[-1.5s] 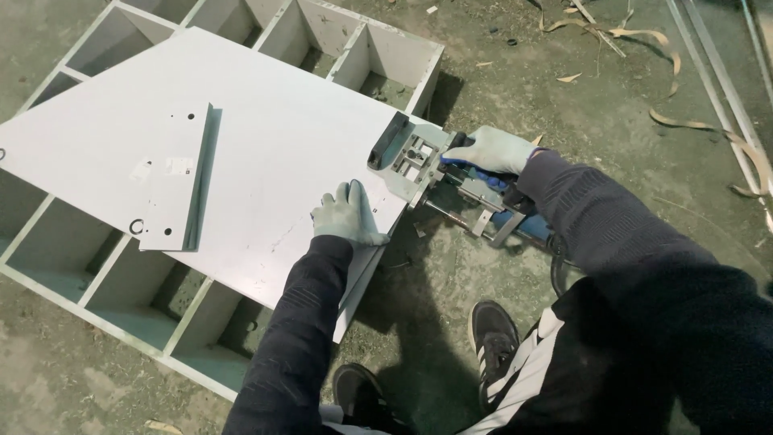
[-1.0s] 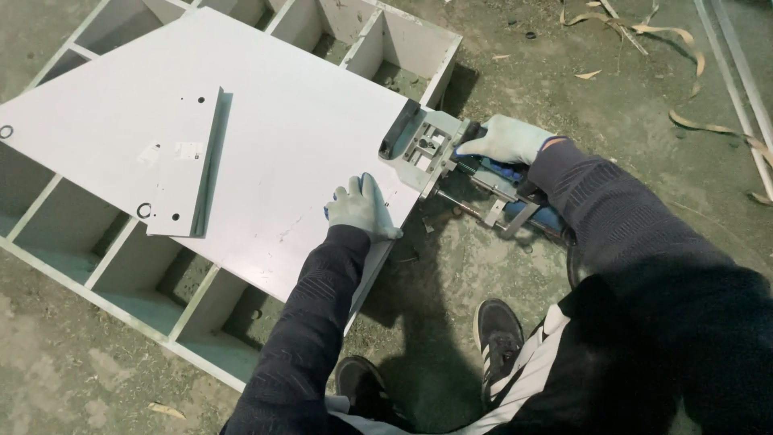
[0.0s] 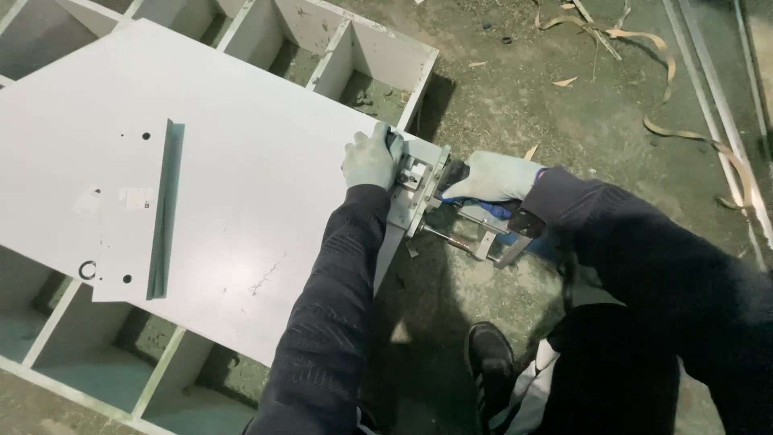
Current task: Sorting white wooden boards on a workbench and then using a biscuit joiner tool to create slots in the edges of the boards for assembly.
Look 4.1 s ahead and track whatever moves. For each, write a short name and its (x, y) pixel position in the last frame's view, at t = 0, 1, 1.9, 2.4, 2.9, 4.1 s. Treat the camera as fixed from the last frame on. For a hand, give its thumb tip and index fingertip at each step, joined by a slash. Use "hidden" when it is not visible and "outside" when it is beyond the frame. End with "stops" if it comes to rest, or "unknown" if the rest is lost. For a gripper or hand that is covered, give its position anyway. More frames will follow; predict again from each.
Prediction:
blue and silver biscuit joiner: (465, 209) (466, 202) (468, 207) (471, 210) (472, 211) (530, 228)
narrow white board with four holes: (368, 248) (368, 248) (368, 248) (368, 248) (368, 248) (360, 274)
left hand: (402, 139)/(386, 130) (396, 147)/(381, 136) (402, 151)/(388, 136) (403, 149)/(390, 137) (407, 146)/(390, 136) (409, 246)/(380, 198)
right hand: (447, 197)/(477, 203) (445, 198)/(478, 199) (453, 198)/(479, 204) (453, 201)/(484, 207) (456, 202)/(485, 207) (529, 209)/(539, 221)

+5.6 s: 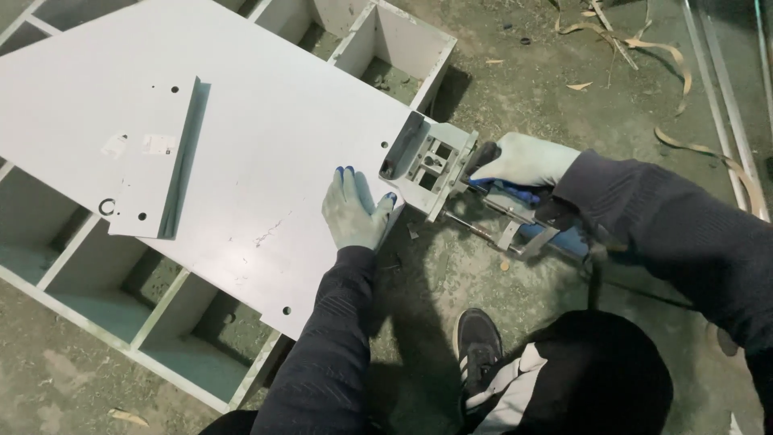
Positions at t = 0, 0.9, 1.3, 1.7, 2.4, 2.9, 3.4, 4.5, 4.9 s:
blue and silver biscuit joiner: (486, 197) (465, 187) (469, 184) (465, 189) (460, 185) (459, 185) (456, 182) (457, 181) (463, 181)
left hand: (396, 195)/(347, 169) (420, 226)/(359, 175) (400, 229)/(361, 174) (402, 162)/(353, 142) (396, 138)/(382, 138) (395, 139)/(384, 136) (391, 140)/(383, 138) (393, 139)/(384, 138) (395, 176)/(353, 151)
right hand: (473, 181)/(491, 185) (450, 171)/(467, 171) (454, 166)/(474, 166) (445, 167)/(468, 171) (442, 174)/(468, 180) (443, 176)/(470, 182) (443, 175)/(469, 180) (444, 177)/(471, 181) (452, 170)/(476, 174)

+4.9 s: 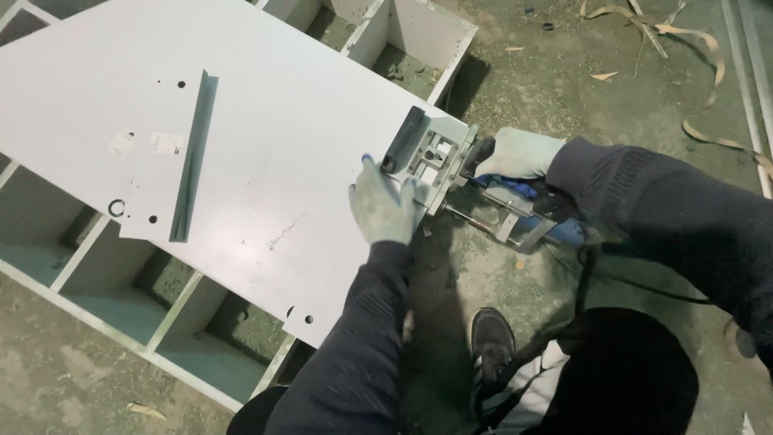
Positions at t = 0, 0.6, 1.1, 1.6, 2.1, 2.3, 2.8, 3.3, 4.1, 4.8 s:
blue and silver biscuit joiner: (486, 187) (573, 221) (555, 254) (557, 254) (556, 253) (555, 253) (556, 254) (551, 252) stops
narrow white board with four holes: (368, 236) (372, 236) (384, 233) (452, 207) (523, 175) (528, 174) (537, 161) (309, 146) (362, 193) (368, 188)
left hand: (413, 180)/(369, 153) (433, 216)/(385, 174) (431, 227)/(434, 173) (498, 247)/(492, 193) (528, 244)/(504, 148) (532, 234)/(510, 145) (527, 241)/(527, 140) (379, 192)/(420, 172) (380, 212)/(408, 226) (398, 187)/(350, 143)
right hand: (475, 176)/(499, 180) (574, 211)/(580, 221) (556, 243)/(566, 259) (554, 244)/(565, 256) (558, 243)/(566, 255) (557, 245)/(566, 257) (561, 243)/(570, 259) (557, 242)/(570, 258) (555, 240)/(568, 255) (553, 236)/(568, 251)

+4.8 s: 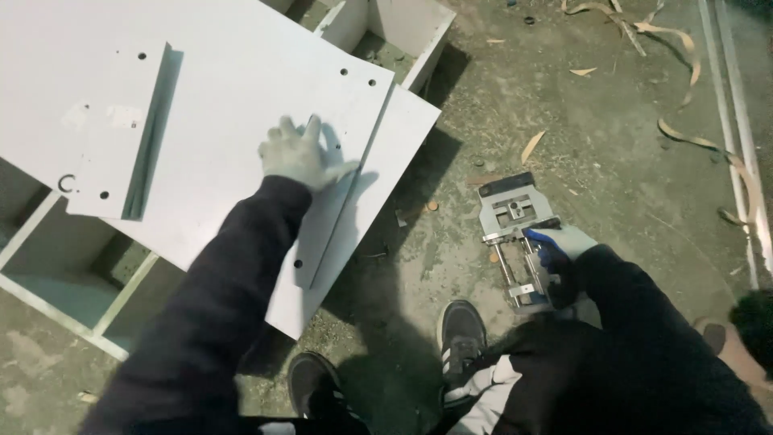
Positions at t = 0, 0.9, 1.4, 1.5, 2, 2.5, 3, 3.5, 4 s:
blue and silver biscuit joiner: (519, 244) (452, 241) (401, 265) (403, 253) (392, 249) (407, 255) (399, 257) (397, 247) (399, 246)
narrow white board with four holes: (329, 169) (362, 145) (367, 133) stops
left hand: (362, 170)/(315, 125) (361, 235)/(333, 180) (322, 178)/(314, 164) (322, 175)/(314, 164) (338, 193)/(324, 167) (353, 201)/(330, 174) (355, 194)/(329, 187) (350, 185)/(324, 192) (348, 190)/(328, 192)
right hand: (523, 228)/(537, 243) (472, 256)/(478, 236) (410, 255)/(424, 251) (397, 251)/(413, 248) (388, 242)/(407, 244) (401, 246)/(422, 248) (397, 259)/(420, 255) (392, 256)/(418, 250) (399, 252)/(424, 247)

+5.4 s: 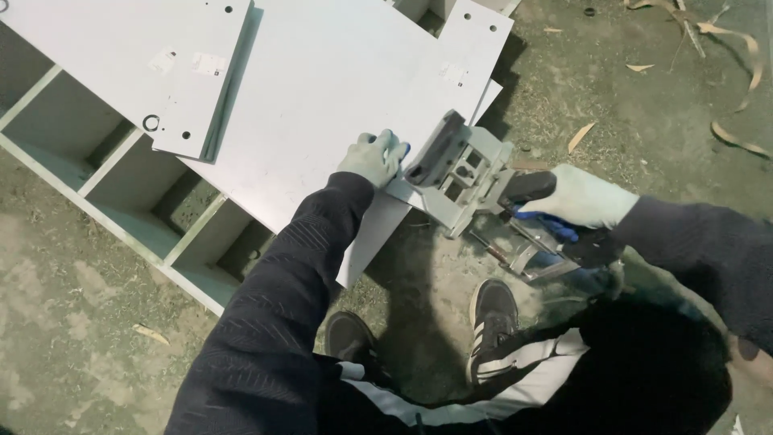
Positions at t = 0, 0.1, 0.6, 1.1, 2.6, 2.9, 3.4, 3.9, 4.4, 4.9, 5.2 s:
blue and silver biscuit joiner: (507, 205) (528, 204) (558, 224) (561, 225) (561, 225) (558, 222) (559, 220) (547, 219) (527, 179) (507, 171) (502, 165)
narrow white board with four holes: (444, 103) (445, 101) (453, 101) (447, 85) (379, 183) (360, 181) (363, 182) (362, 183) (367, 193) stops
left hand: (405, 151)/(397, 131) (411, 169)/(389, 138) (450, 212)/(410, 151) (431, 173)/(396, 128) (422, 207)/(411, 140) (415, 200)/(389, 136) (422, 190)/(390, 133) (418, 191)/(384, 140) (421, 196)/(389, 145) (418, 206)/(386, 147) (414, 206)/(387, 148)
right hand: (511, 220)/(529, 223) (530, 216)/(552, 226) (551, 214)/(565, 228) (525, 158)/(538, 151) (492, 97)/(496, 74) (569, 202)/(599, 212) (561, 207)/(570, 220) (545, 217)/(563, 236) (514, 161)/(538, 163) (512, 148)/(520, 155) (504, 142)/(519, 149)

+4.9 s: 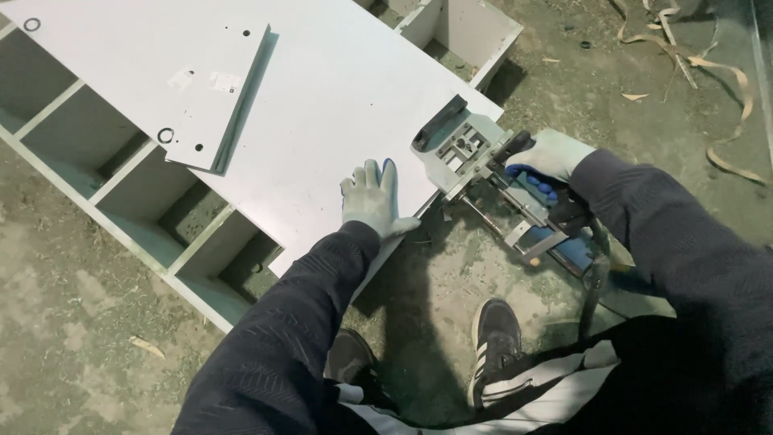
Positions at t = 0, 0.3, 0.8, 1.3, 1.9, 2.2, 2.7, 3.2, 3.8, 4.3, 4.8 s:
blue and silver biscuit joiner: (507, 187) (503, 182) (496, 181) (495, 192) (505, 175) (501, 180) (500, 179) (501, 181) (499, 176) (501, 175) (499, 168)
left hand: (419, 223)/(389, 165) (415, 222)/(390, 166) (415, 224)/(390, 168) (411, 228)/(390, 168) (420, 227)/(387, 170) (420, 226)/(387, 170) (419, 227)/(389, 168) (419, 226)/(392, 169) (438, 180)/(399, 145) (459, 110)/(444, 100) (454, 112)/(435, 109)
right hand: (511, 168)/(519, 175) (503, 162)/(519, 169) (503, 162)/(514, 171) (496, 179)/(511, 190) (514, 160)/(527, 169) (506, 166)/(520, 175) (497, 171)/(519, 178) (504, 167)/(518, 176) (501, 167)/(518, 176) (493, 167)/(515, 172) (481, 162)/(501, 169)

